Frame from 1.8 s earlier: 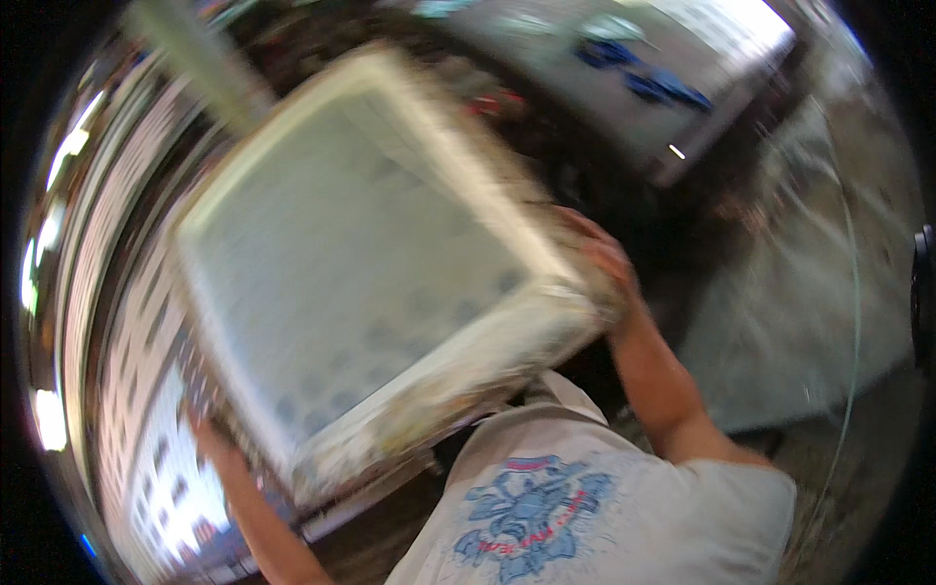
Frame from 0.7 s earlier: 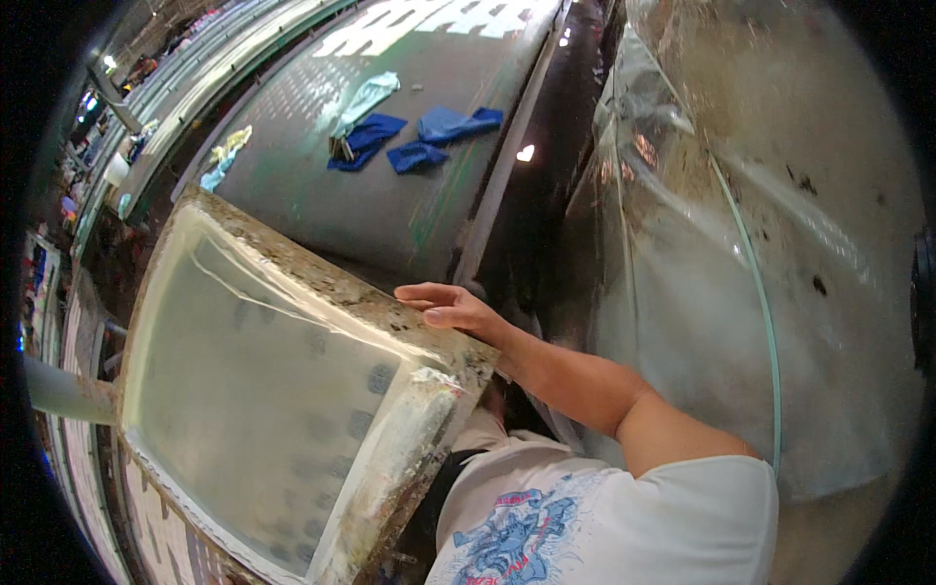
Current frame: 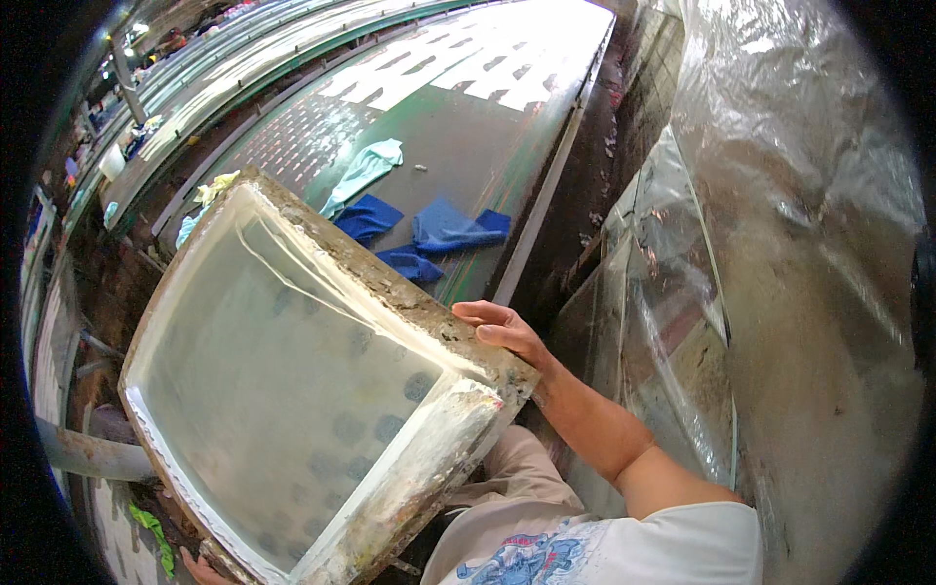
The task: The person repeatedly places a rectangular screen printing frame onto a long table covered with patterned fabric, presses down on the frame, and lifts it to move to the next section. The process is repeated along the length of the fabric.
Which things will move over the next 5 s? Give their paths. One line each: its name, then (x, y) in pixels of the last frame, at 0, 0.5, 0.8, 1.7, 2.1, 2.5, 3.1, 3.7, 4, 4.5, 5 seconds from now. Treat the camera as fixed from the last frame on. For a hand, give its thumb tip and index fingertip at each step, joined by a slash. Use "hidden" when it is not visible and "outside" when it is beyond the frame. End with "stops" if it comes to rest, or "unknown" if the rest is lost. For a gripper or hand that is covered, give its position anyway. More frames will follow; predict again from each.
wooden screen printing frame: (300, 383) (278, 388) (265, 373) (304, 370) (286, 368) (286, 361) (284, 360) (241, 370) (227, 366) (220, 378) (192, 404)
long ink-stained squeegee: (409, 486) (409, 486) (409, 486) (409, 486) (409, 486) (409, 486) (409, 486) (409, 486) (409, 486) (409, 486) (372, 478)
left hand: (183, 550)/(188, 538) (211, 584)/(218, 563) outside/(219, 580) outside/(226, 575) outside/(204, 578) (183, 569)/(205, 549) (170, 529)/(196, 510) (158, 501)/(182, 487) (161, 501)/(177, 487) (158, 501)/(170, 491) (151, 490)/(171, 480)
right hand: (477, 331)/(454, 304) (473, 287)/(446, 265) (456, 283)/(425, 263) (458, 273)/(423, 255) (460, 276)/(421, 259) (467, 266)/(429, 253) (486, 247)/(432, 259) (444, 263)/(428, 261) (447, 269)/(435, 263) (434, 302)/(437, 270) (389, 502)/(344, 487)

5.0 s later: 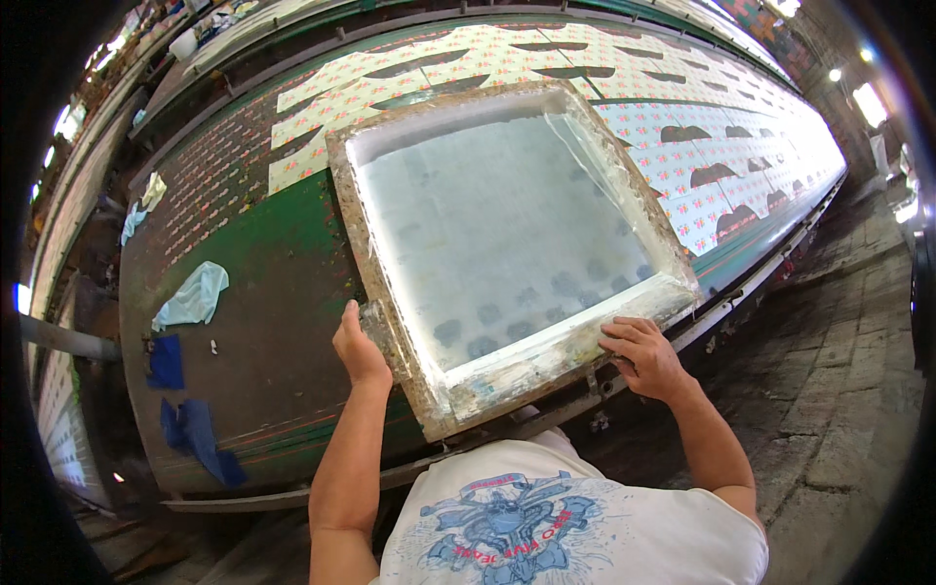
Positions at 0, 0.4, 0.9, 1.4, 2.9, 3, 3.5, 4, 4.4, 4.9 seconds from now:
wooden screen printing frame: (505, 246) (508, 238) (611, 232) (611, 232) (510, 242) (510, 244) (502, 247) stops
long ink-stained squeegee: (570, 354) (572, 348) (543, 333) (526, 316) (571, 351) (574, 359) (499, 242) (455, 136) (453, 142) (447, 129)
left hand: (346, 304)/(368, 302) (363, 299)/(350, 297) outside/(739, 529) (855, 431)/(862, 305) (334, 275)/(335, 285) (331, 274)/(324, 271) (330, 290)/(304, 284) (320, 303)/(288, 296) stops
right hand: (619, 362)/(604, 342) (630, 340)/(610, 325) (620, 327)/(600, 312) (612, 317)/(594, 300) (622, 344)/(596, 336) (622, 349)/(593, 338) (536, 212)/(512, 203) (480, 119)/(457, 115) (483, 117)/(464, 114) (477, 110)/(460, 108)

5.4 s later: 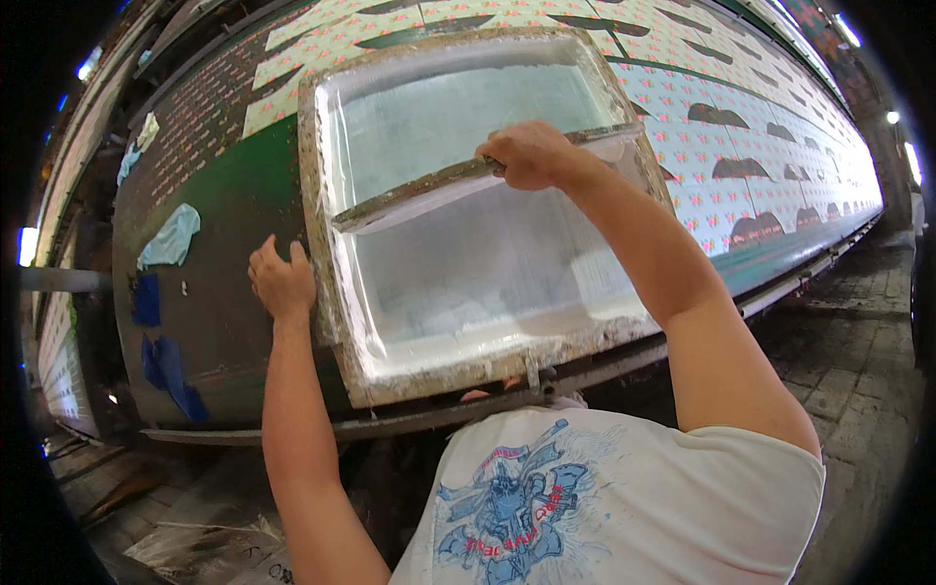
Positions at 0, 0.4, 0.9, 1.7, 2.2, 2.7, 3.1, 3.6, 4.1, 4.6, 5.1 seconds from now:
wooden screen printing frame: (483, 205) (483, 205) (487, 201) (484, 200) (508, 200) (549, 183) (654, 157) (724, 169) (732, 172) (713, 180) (719, 181)
long ink-stained squeegee: (490, 165) (524, 289) (523, 315) (530, 334) (530, 334) (530, 334) (530, 334) (530, 334) (530, 334) (530, 334) (705, 267)
left hand: (294, 244)/(271, 237) (294, 235)/(275, 230) (276, 237)/(268, 242) (261, 258)/(271, 281) (263, 247)/(275, 269) (253, 235)/(247, 240) (392, 106)/(394, 143) (657, 138)/(652, 166) (699, 165)/(675, 178) (688, 176)/(666, 185) (685, 158)/(657, 178)
right hand: (510, 169)/(495, 165) (540, 306)/(516, 299) (532, 371)/(527, 343) (678, 216)/(667, 197) (716, 214)/(690, 193) (756, 198)/(728, 168) (803, 168)/(779, 155) (813, 184)/(799, 175) (815, 192)/(802, 182) (803, 256)/(804, 244) (780, 257)/(770, 244)

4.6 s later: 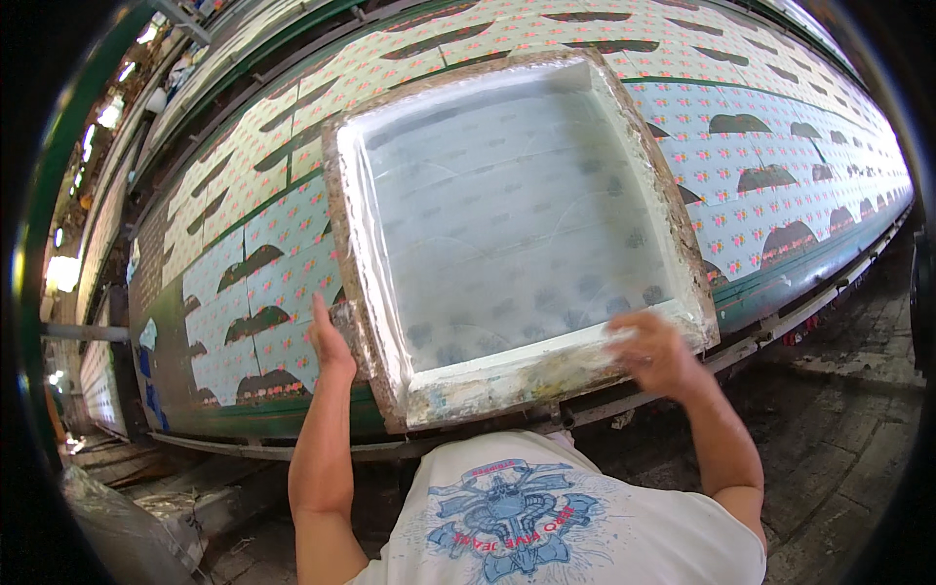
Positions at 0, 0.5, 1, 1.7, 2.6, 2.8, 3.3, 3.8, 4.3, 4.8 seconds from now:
wooden screen printing frame: (512, 234) (456, 255) (475, 252) (475, 252) (475, 252) (475, 252) (475, 252) (475, 252) (475, 252) (487, 250)
long ink-stained squeegee: (548, 369) (487, 367) (516, 370) (468, 218) (440, 126) (442, 113) (445, 130) (486, 254) (514, 353) (525, 373)
left hand: (312, 298)/(336, 296) (280, 294)/(303, 300) (309, 288)/(329, 297) (301, 298)/(320, 303) (301, 316)/(306, 320) (302, 318)/(305, 322) (299, 306)/(309, 313) (310, 293)/(320, 297) (310, 287)/(318, 285) (295, 298)/(299, 305)
right hand: (618, 367)/(609, 350) (503, 379)/(475, 360) (539, 388)/(505, 368) (482, 224)/(455, 213) (456, 120)/(433, 119) (457, 110)/(433, 106) (457, 126)/(439, 125) (500, 261)/(476, 255) (515, 373)/(495, 357) (547, 391)/(537, 374)

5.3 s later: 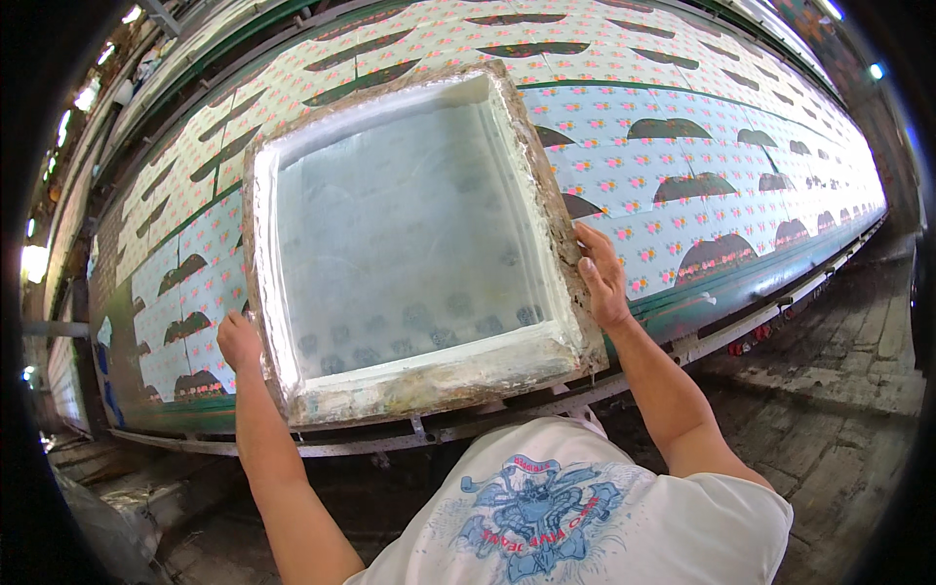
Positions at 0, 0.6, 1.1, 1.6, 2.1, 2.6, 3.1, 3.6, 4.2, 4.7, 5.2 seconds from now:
wooden screen printing frame: (409, 246) (403, 252) (390, 255) (390, 255) (390, 255) (390, 255) (400, 263) (408, 251) (412, 250) (437, 239) (448, 241)
long ink-stained squeegee: (439, 380) (420, 380) (421, 336) (515, 142) (502, 167) (406, 323) (423, 378) (445, 369) stops
left hand: (231, 308)/(234, 317) (250, 300)/(247, 305) (241, 294)/(258, 302) (241, 295)/(260, 307) (240, 303)/(255, 303) (226, 300)/(253, 296) (246, 295)/(255, 300) (232, 307)/(236, 315) (239, 312)/(243, 319) (222, 292)/(238, 308) (233, 272)/(263, 271)
right hand: (576, 261)/(576, 228) (453, 398)/(421, 383) (430, 349)/(410, 330) (512, 178)/(521, 164) (498, 185)/(508, 174) (418, 335)/(390, 322) (422, 408)/(401, 389) (561, 274)/(566, 230) (629, 242)/(598, 229) (625, 228)/(583, 206) (628, 232)/(600, 205)

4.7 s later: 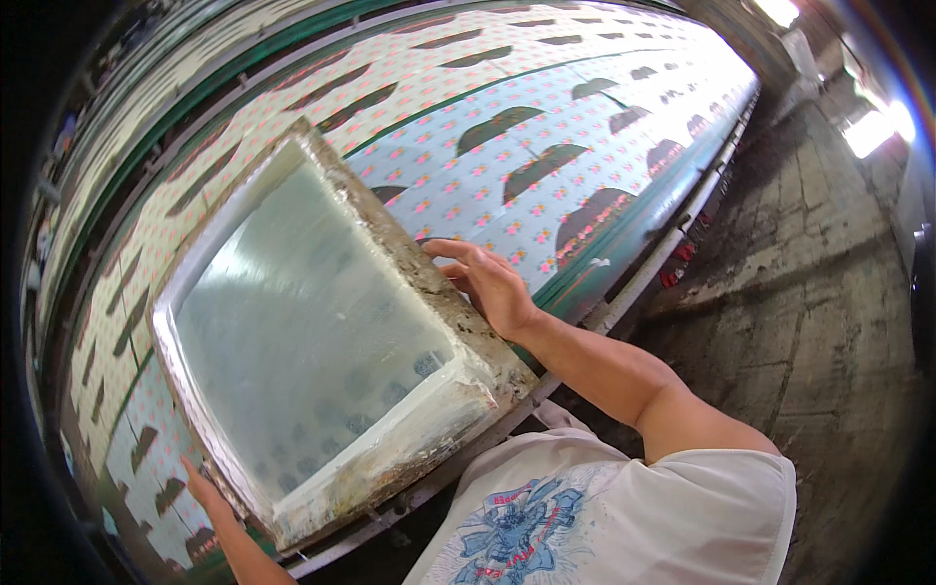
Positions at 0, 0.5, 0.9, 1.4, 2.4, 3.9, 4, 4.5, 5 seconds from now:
wooden screen printing frame: (325, 333) (335, 336) (301, 332) (285, 298) (285, 320) (401, 269) (414, 267) (403, 295) (395, 306)
long ink-stained squeegee: (395, 446) (395, 446) (395, 446) (395, 446) (395, 446) (395, 446) (395, 446) (428, 399) (412, 430)
left hand: (179, 454)/(200, 463) (178, 432)/(205, 421) (176, 443)/(192, 428) (184, 480)/(188, 459) (185, 496)/(191, 472) (284, 372)/(291, 366) (289, 363)/(296, 356) (297, 350)/(322, 368) (297, 352)/(307, 349)
right hand: (473, 245)/(430, 243) (471, 251)/(442, 235) (462, 259)/(430, 245) (535, 186)/(531, 171) (450, 281)/(436, 275) (528, 296)/(515, 282) (512, 375)/(497, 368) (477, 357)/(456, 354) (487, 365)/(466, 361)

